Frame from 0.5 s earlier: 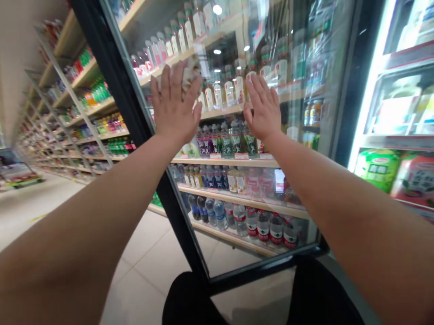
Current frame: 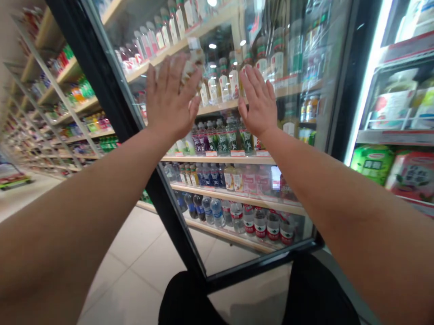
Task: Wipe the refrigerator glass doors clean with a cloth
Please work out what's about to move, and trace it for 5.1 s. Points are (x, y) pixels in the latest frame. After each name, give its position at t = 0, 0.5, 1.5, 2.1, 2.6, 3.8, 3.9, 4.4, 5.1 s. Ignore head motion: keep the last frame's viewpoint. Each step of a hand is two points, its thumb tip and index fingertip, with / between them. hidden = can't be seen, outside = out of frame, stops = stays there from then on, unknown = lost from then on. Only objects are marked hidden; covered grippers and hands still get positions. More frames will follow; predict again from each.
small crumpled beige cloth: (191, 68) (200, 32) (194, 34) (203, 52) (245, 33) (235, 45) (230, 46) (235, 41) (213, 57)
left hand: (195, 101)/(202, 70) (204, 76)/(211, 34) (205, 79)/(212, 32) (201, 84)/(192, 18) (203, 67)/(187, 26) (193, 71)/(183, 33) (192, 71)/(184, 33) (191, 71)/(184, 30) (196, 69)/(182, 32)
right hand: (243, 100)/(238, 73) (241, 99)/(237, 71) (210, 83)/(187, 44) (221, 54)/(203, 45) (224, 71)/(223, 44) (226, 69)/(215, 50) (225, 72)/(211, 51) (227, 72)/(217, 42) (218, 86)/(202, 58)

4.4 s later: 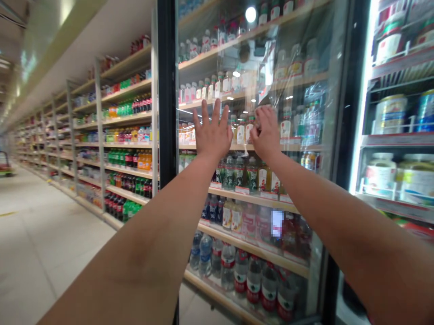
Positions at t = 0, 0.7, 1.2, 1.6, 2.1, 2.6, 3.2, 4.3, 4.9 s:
small crumpled beige cloth: (263, 115) (246, 120) (263, 118) (246, 110) (258, 114) (267, 115) (259, 117) (257, 119) (270, 120)
left hand: (230, 127)/(232, 105) (234, 127)/(230, 104) (242, 126)/(228, 104) (242, 133)/(233, 103) (241, 147)/(238, 103) (240, 132)/(237, 104) (237, 129)/(236, 105) (243, 133)/(240, 103) (244, 137)/(241, 102)
right hand: (253, 130)/(250, 112) (245, 138)/(238, 119) (260, 128)/(259, 113) (246, 122)/(243, 106) (252, 124)/(252, 109) (255, 125)/(255, 107) (249, 129)/(247, 111) (251, 128)/(250, 111) (261, 128)/(261, 111)

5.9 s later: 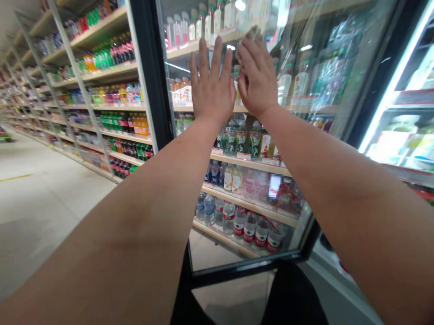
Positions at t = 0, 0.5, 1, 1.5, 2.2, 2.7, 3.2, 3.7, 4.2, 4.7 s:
small crumpled beige cloth: (250, 42) (255, 54) (276, 62) (250, 68) (267, 69) (256, 71) (246, 78) (232, 48) (263, 45) (242, 64)
left hand: (248, 93)/(241, 43) (241, 86)/(242, 45) (244, 89)/(245, 45) (243, 86)/(240, 48) (244, 90)/(239, 47) (242, 85)/(237, 49) (245, 123)/(239, 78) (242, 123)/(234, 77) (238, 114)/(236, 77) (241, 116)/(238, 77)
right hand: (243, 71)/(234, 46) (251, 78)/(246, 54) (263, 78)/(256, 54) (246, 92)/(237, 70) (255, 90)/(252, 66) (248, 99)/(239, 76) (244, 104)/(233, 84) (236, 73)/(225, 48) (247, 73)/(243, 43) (240, 92)/(227, 73)

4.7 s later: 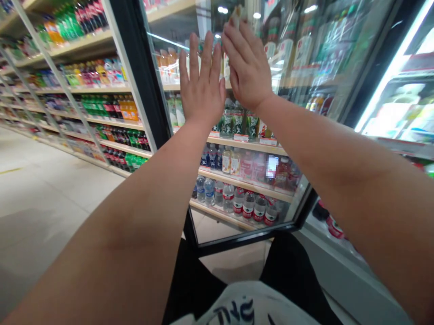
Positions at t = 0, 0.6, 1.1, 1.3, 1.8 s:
small crumpled beige cloth: (236, 20) (276, 48) (289, 34) (245, 37) (244, 44)
left hand: (237, 86)/(232, 37) (228, 83)/(226, 40) (237, 84)/(228, 39) (230, 82)/(225, 41) (233, 82)/(227, 41)
right hand: (235, 59)/(219, 33) (266, 71)/(259, 34) (276, 62)/(277, 32) (243, 79)/(231, 54) (240, 87)/(227, 60)

